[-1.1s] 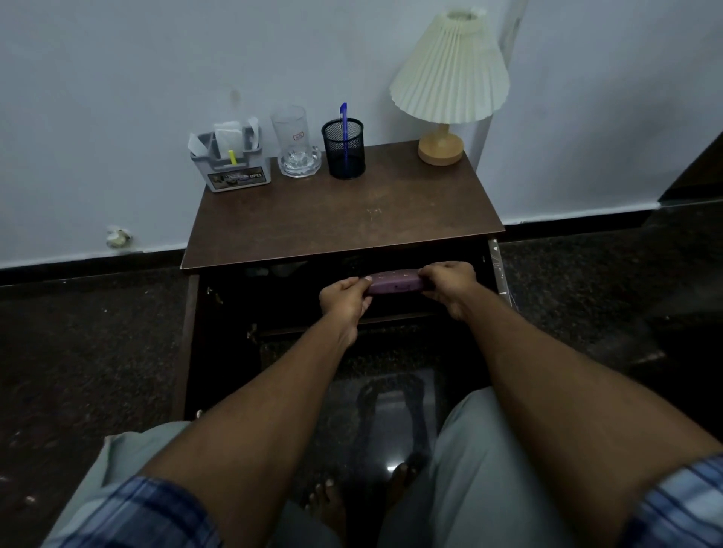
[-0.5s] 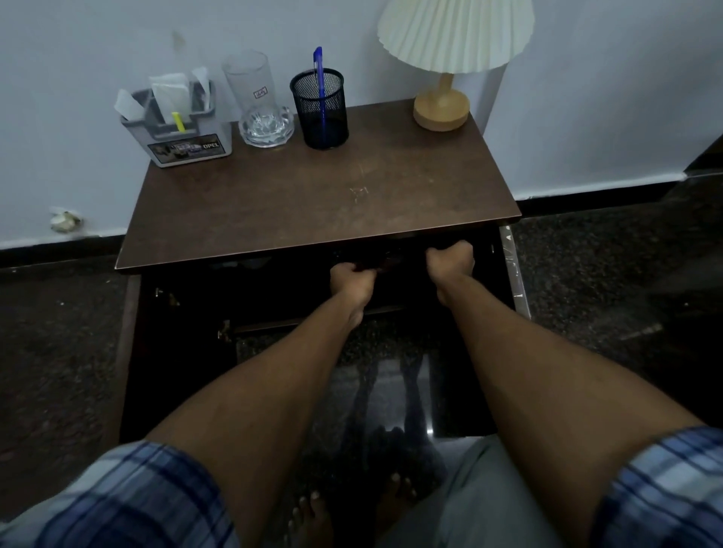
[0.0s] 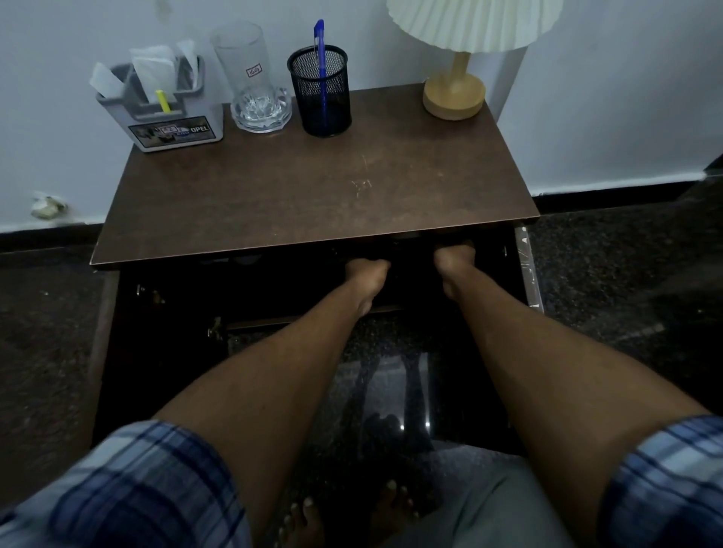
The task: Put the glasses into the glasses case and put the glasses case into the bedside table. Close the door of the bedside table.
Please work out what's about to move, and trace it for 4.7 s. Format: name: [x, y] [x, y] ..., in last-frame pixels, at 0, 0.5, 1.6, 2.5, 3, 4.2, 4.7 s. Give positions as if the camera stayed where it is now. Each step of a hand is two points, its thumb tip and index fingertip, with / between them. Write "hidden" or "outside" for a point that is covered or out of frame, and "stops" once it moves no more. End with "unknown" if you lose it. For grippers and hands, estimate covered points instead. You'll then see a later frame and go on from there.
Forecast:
brown wooden cabinet door: [149, 359] [149, 359] [164, 382] [222, 346] [240, 325] [248, 301] [244, 297]
brown wooden cabinet door: [515, 305] [515, 305] [500, 349] [447, 316] [435, 302] [430, 278] [430, 275]
left hand: [386, 267]/[382, 266] [354, 294]/[363, 289] [71, 436]/[111, 443] [237, 404]/[237, 413] [273, 352]/[272, 363] [297, 286]/[301, 297] [300, 272]/[302, 285]
right hand: [434, 245]/[443, 241] [411, 273]/[420, 283] [523, 362]/[531, 374] [421, 383]/[427, 390] [383, 350]/[389, 362] [351, 279]/[352, 300] [349, 264]/[354, 291]

